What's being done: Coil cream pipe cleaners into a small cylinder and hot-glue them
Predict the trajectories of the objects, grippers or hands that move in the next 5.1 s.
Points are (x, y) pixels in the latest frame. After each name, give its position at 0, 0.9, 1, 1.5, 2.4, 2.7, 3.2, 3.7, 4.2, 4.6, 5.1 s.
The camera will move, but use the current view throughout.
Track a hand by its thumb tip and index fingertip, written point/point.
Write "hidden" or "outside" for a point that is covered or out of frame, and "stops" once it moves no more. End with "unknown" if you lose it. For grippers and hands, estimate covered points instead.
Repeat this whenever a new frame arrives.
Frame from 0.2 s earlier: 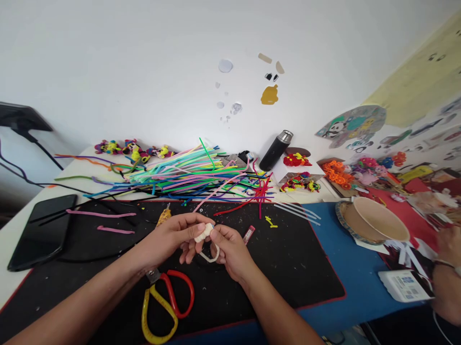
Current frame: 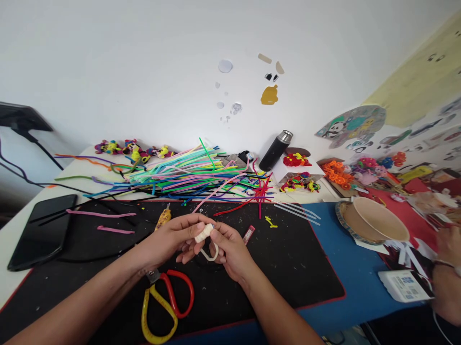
cream pipe cleaner coil: (205, 233) (203, 232) (202, 232) (199, 222) (200, 222) (205, 230) (208, 234) (208, 232) (201, 240) (199, 237) (193, 226)
left hand: (210, 224)/(216, 227) (208, 238)/(214, 228) (209, 236)/(215, 231) (205, 226)/(206, 222) (206, 224)/(202, 219) (210, 228)/(207, 228) (211, 232)/(219, 232) (210, 229)/(220, 219) (210, 229)/(215, 228) (210, 227)/(204, 231) (203, 216)/(198, 220)

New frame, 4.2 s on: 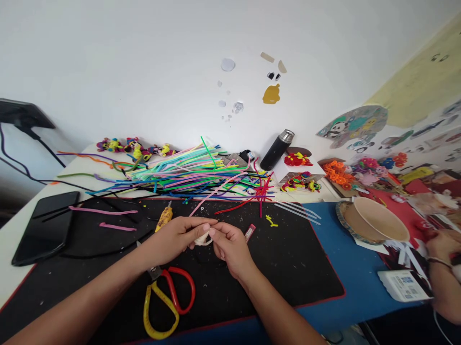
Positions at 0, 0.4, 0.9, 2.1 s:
cream pipe cleaner coil: (202, 238) (201, 234) (195, 224) (164, 195)
left hand: (211, 226)/(217, 226) (212, 224)/(206, 229) (205, 213)/(200, 218) (170, 185)/(168, 192)
right hand: (210, 228)/(208, 234) (208, 226)/(206, 231) (205, 226)/(202, 231) (215, 224)/(218, 231)

